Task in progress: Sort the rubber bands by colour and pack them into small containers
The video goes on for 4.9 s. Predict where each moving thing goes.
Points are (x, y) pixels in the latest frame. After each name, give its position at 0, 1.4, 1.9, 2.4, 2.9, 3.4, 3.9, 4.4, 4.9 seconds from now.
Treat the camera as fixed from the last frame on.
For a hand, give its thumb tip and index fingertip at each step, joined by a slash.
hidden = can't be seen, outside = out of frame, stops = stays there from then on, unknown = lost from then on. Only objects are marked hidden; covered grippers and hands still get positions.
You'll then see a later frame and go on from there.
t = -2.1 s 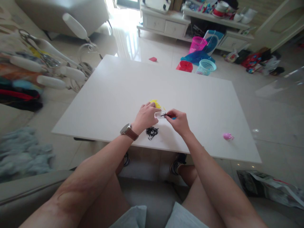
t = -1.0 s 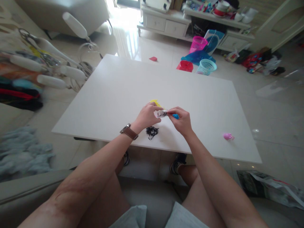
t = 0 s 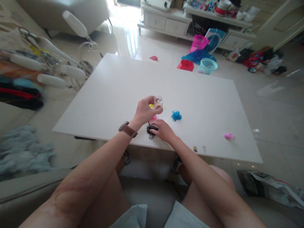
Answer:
small clear container: (158, 103) (160, 113) (161, 114) (161, 114) (162, 115) (163, 111) (161, 107) (155, 101) (159, 109)
bunch of black rubber bands: (151, 129) (166, 113) (166, 113) (166, 113) (166, 115) (164, 111) hidden hidden hidden
black rubber band: hidden hidden hidden hidden hidden hidden hidden (162, 117) (169, 108)
left hand: (161, 109)/(159, 104) (156, 117)/(163, 113) (157, 119)/(164, 114) (158, 119)/(165, 114) (159, 119)/(167, 113) (161, 116)/(165, 112) (161, 113)/(163, 109) (156, 108)/(157, 102) (155, 113)/(161, 106)
right hand: (151, 130)/(150, 127) (166, 114)/(166, 113) (166, 114)/(165, 114) (168, 114)/(167, 114) (168, 113)/(168, 114) (176, 109)/(173, 109) (171, 111)/(168, 107) (163, 122)/(159, 121) (170, 109)/(170, 108)

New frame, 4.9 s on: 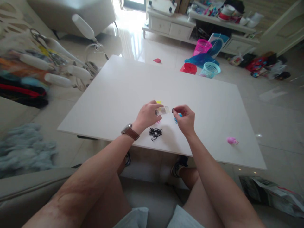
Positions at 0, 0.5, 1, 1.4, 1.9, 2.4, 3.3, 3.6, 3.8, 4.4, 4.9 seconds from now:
small clear container: (163, 111) (165, 112) (160, 102) (159, 103) (161, 114) (163, 117) (159, 104) (157, 103) (156, 101) (159, 104) (155, 107)
bunch of black rubber bands: hidden hidden (158, 130) (160, 129) (171, 116) (168, 116) hidden hidden hidden hidden hidden
bunch of black rubber bands: hidden hidden hidden hidden hidden hidden hidden hidden hidden (153, 132) (161, 122)
left hand: (159, 115)/(164, 108) (161, 116)/(166, 110) (159, 108)/(161, 102) (157, 109)/(159, 103) (158, 118)/(163, 111) (161, 120)/(167, 114) (161, 110)/(162, 104) (159, 108)/(159, 103) (158, 107)/(158, 102) (159, 109)/(160, 104) (153, 113)/(158, 106)
right hand: (174, 111)/(174, 110) (176, 111)/(175, 110) (159, 133)/(157, 132) (163, 130)/(160, 130) (171, 117)/(172, 117) (169, 116)/(169, 117) (165, 125)/(162, 123) (165, 124)/(162, 125) (159, 130)/(157, 130) (153, 133)/(153, 134) (163, 125)/(161, 123)

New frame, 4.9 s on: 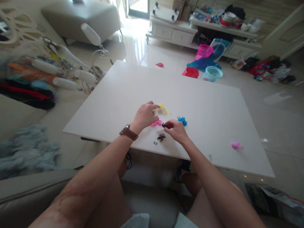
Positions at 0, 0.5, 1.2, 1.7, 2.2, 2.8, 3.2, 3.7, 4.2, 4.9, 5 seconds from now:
small clear container: (158, 111) (161, 119) (163, 122) (164, 120) (168, 119) (168, 116) (163, 107) (161, 105) (163, 107) (165, 120) (165, 120)
bunch of black rubber bands: (163, 125) (170, 121) (167, 123) (169, 119) (171, 118) (168, 117) hidden hidden hidden hidden hidden
bunch of black rubber bands: (161, 137) (161, 137) (161, 137) (161, 137) (161, 137) (161, 137) (161, 137) (161, 137) (160, 138) (172, 121) (172, 121)
left hand: (156, 116)/(161, 110) (158, 122)/(163, 118) (159, 125)/(166, 120) (163, 125)/(169, 120) (166, 123)/(171, 120) (167, 122)/(172, 118) (165, 113)/(165, 107) (162, 113)/(163, 106) (162, 113)/(163, 107) (161, 123)/(166, 119) (162, 123)/(166, 119)
right hand: (165, 128)/(163, 127) (171, 123)/(170, 122) (169, 124)/(168, 125) (171, 119)/(169, 120) (176, 117)/(174, 116) (180, 117)/(176, 115) (169, 127)/(166, 125) (164, 135)/(162, 136) (163, 139)/(162, 140) (173, 122)/(172, 123) (172, 122)/(171, 123)

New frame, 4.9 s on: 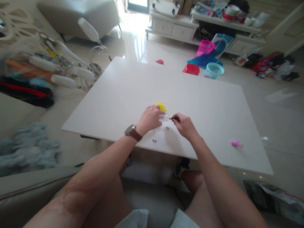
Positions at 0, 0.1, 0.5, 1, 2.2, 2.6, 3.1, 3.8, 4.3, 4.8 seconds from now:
small clear container: (164, 118) (164, 118) (165, 117) (166, 116) (159, 101) (158, 101) (161, 107) (167, 116) (163, 105) (162, 107)
black rubber band: (154, 141) (154, 141) (154, 141) (154, 141) (154, 141) (154, 140) (166, 122) (171, 115) hidden hidden
left hand: (160, 120)/(165, 116) (161, 120)/(166, 117) (162, 121)/(168, 115) (164, 121)/(170, 115) (160, 107)/(161, 101) (160, 107)/(160, 101) (158, 111)/(163, 104) (164, 119)/(170, 113) (163, 111)/(165, 104) (162, 112)/(165, 106)
right hand: (172, 120)/(172, 121) (172, 120)/(170, 121) (171, 117)/(170, 117) (172, 116)/(173, 115) (165, 131)/(164, 132) (158, 141)/(156, 143) (167, 124)/(166, 125) (173, 115)/(172, 115) (188, 116)/(186, 114) (181, 121)/(179, 120)

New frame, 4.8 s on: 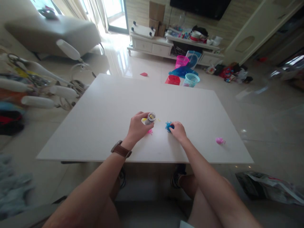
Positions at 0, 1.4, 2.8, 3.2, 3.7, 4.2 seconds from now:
small clear container: (151, 118) (162, 127) (160, 127) (161, 126) (161, 125) (164, 124)
left hand: (151, 123)/(154, 116) (161, 131)/(167, 123) (161, 130)/(166, 124) (161, 129)/(166, 122) (162, 130)/(167, 122) (165, 129)/(166, 124)

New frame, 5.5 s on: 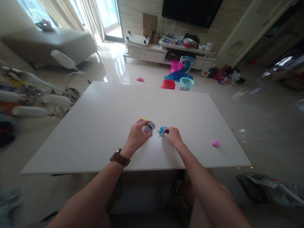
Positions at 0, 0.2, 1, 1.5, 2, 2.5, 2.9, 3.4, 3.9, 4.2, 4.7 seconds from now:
small clear container: (150, 127) (152, 130) (154, 133) (155, 133) (158, 133) (163, 132) (166, 130) (167, 130) (164, 125) (155, 122) (142, 121)
bunch of blue rubber bands: (163, 130) (164, 130) (160, 130) (161, 131) (164, 130) (167, 130) (170, 129) (169, 129) hidden hidden hidden
blue rubber band: hidden hidden hidden hidden hidden hidden (174, 121) (177, 125) (189, 136) (188, 137) (167, 128)
left hand: (150, 131)/(153, 125) (150, 134)/(156, 125) (154, 137)/(161, 128) (156, 136)/(163, 129) (159, 138)/(165, 130) (163, 137)/(167, 128) (168, 136)/(172, 127) (168, 134)/(171, 126) (166, 129)/(166, 122) (159, 126)/(158, 118) (146, 125)/(145, 116)
right hand: (166, 133)/(163, 133) (167, 131)/(165, 130) (161, 132)/(160, 131) (163, 133)/(162, 131) (166, 132)/(164, 131) (167, 129)/(169, 129) (172, 127)/(173, 126) (178, 121)/(178, 129) (187, 120)/(185, 122) (189, 136)/(190, 134) (168, 129)/(167, 129)

